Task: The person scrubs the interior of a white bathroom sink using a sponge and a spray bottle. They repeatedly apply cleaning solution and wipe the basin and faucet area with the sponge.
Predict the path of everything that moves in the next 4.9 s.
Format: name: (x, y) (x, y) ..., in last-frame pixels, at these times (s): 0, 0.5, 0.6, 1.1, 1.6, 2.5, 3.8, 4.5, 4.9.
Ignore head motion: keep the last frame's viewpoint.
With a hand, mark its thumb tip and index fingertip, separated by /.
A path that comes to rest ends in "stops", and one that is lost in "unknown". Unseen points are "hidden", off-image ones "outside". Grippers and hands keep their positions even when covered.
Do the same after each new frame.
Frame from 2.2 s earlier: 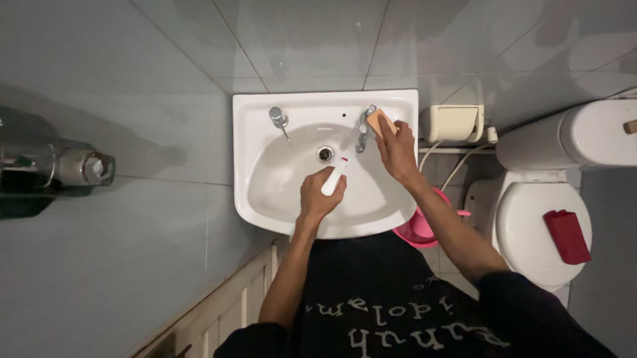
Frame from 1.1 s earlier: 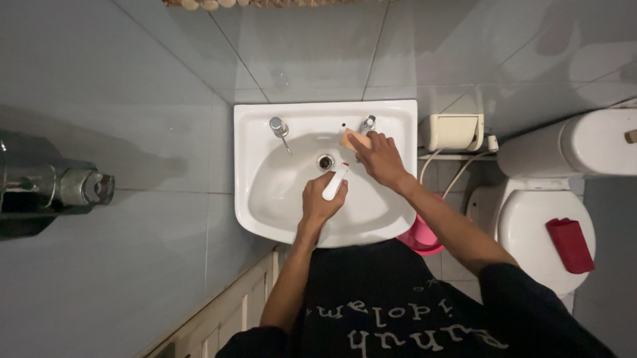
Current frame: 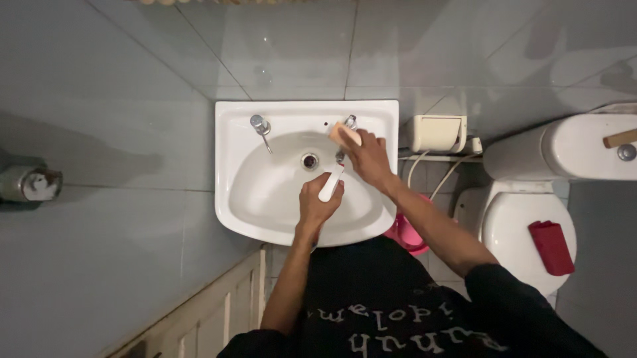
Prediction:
orange sponge: (343, 135) (352, 119) (348, 130) (362, 139) (368, 124) (360, 147) (370, 159) (365, 126) (312, 139)
white spray bottle with red nozzle: (329, 186) (332, 188) (331, 188) (321, 188) (318, 187) (317, 188) (301, 184) (292, 189) (280, 191)
left hand: (341, 182)/(339, 180) (344, 185)/(341, 182) (343, 185)/(340, 182) (332, 184)/(330, 184) (329, 184)/(327, 182) (327, 185)/(325, 184) (308, 177)/(306, 174) (300, 184)/(296, 181) (289, 184)/(286, 178)
right hand: (346, 152)/(340, 130) (356, 138)/(351, 115) (352, 147)/(346, 124) (357, 150)/(370, 130) (364, 126)/(375, 113) (359, 156)/(365, 138) (367, 174)/(379, 153) (363, 144)/(378, 118) (314, 155)/(315, 132)

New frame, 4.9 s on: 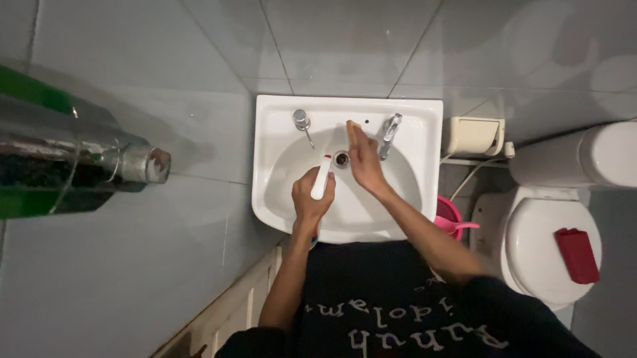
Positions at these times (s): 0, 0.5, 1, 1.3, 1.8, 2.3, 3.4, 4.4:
orange sponge: (351, 131) (370, 120) (370, 123) (360, 122) (363, 120) (347, 123) (372, 127) (369, 122)
right hand: (352, 147)/(354, 125) (358, 130)/(372, 114) (351, 141)/(370, 123) (347, 144)/(358, 122) (346, 140)/(362, 120) (333, 144)/(346, 122) (351, 145)/(371, 127) (348, 142)/(369, 123)

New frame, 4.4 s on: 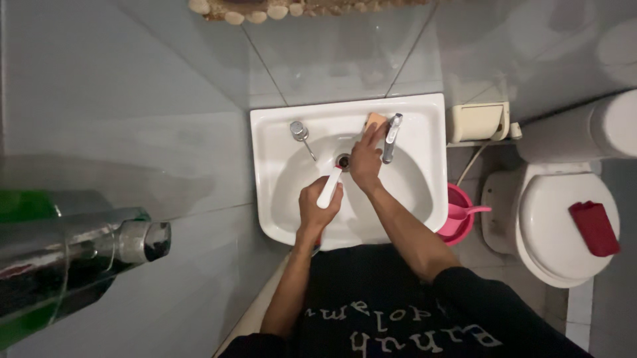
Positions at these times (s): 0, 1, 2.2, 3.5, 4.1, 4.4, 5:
orange sponge: (375, 123) (369, 123) (331, 128) (359, 124) (363, 126) stops
right hand: (356, 146)/(375, 125) (354, 146)/(369, 123) (330, 157)/(331, 129) (352, 148)/(361, 122) (351, 149)/(364, 124) (348, 150)/(363, 124) (347, 146)/(369, 124)

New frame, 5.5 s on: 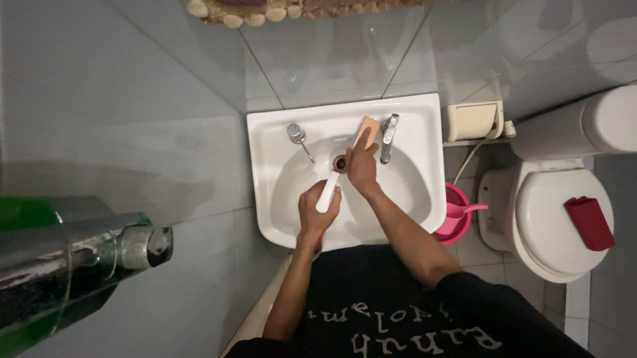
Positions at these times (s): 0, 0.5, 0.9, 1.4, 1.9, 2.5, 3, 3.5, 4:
orange sponge: (367, 131) (353, 164) (365, 180) (366, 190) (366, 191) (374, 115) (366, 107) (344, 110) (366, 105)
white spray bottle with red nozzle: (326, 194) (336, 183) (340, 184) (332, 188) (327, 192) stops
left hand: (337, 188)/(334, 184) (344, 177)/(340, 174) (348, 181)/(344, 173) (340, 181)/(337, 181) (333, 184)/(330, 178) stops
right hand: (349, 150)/(371, 128) (352, 186)/(361, 155) (365, 199)/(378, 170) (372, 210)/(374, 184) (368, 203)/(369, 185) (393, 124)/(382, 104) (384, 113)/(380, 105) (349, 122)/(339, 103) (371, 116)/(361, 97)

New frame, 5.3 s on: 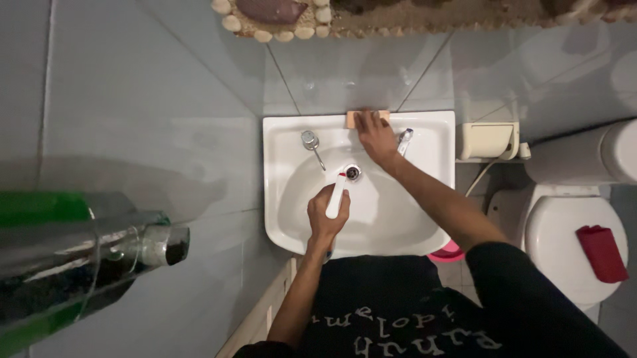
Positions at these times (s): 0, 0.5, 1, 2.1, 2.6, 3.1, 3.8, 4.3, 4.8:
orange sponge: (365, 119) (355, 124) (346, 128) (347, 130) (368, 122) (338, 120) (362, 118) (348, 118) (377, 123)
right hand: (367, 133)/(359, 113) (367, 132)/(354, 117) (353, 135)/(341, 125) (355, 137)/(340, 125) (380, 129)/(372, 111) (342, 130)/(336, 112) (369, 129)/(362, 112) (354, 128)/(348, 112) (380, 136)/(377, 120)

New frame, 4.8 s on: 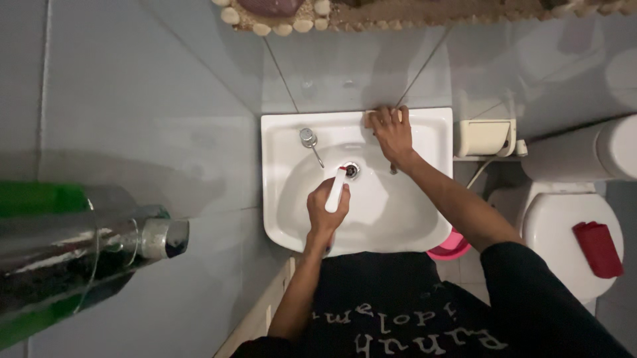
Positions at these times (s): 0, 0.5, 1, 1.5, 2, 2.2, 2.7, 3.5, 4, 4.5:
orange sponge: (374, 119) (356, 176) (361, 190) (374, 185) (376, 120) (375, 118) (360, 116) (355, 115) (358, 120) (340, 126)
right hand: (377, 132)/(374, 116) (356, 187)/(351, 175) (361, 204)/(361, 180) (384, 195)/(382, 185) (389, 131)/(378, 111) (386, 127)/(379, 111) (363, 126)/(360, 113) (362, 123)/(355, 110) (371, 129)/(359, 113) (342, 131)/(335, 120)

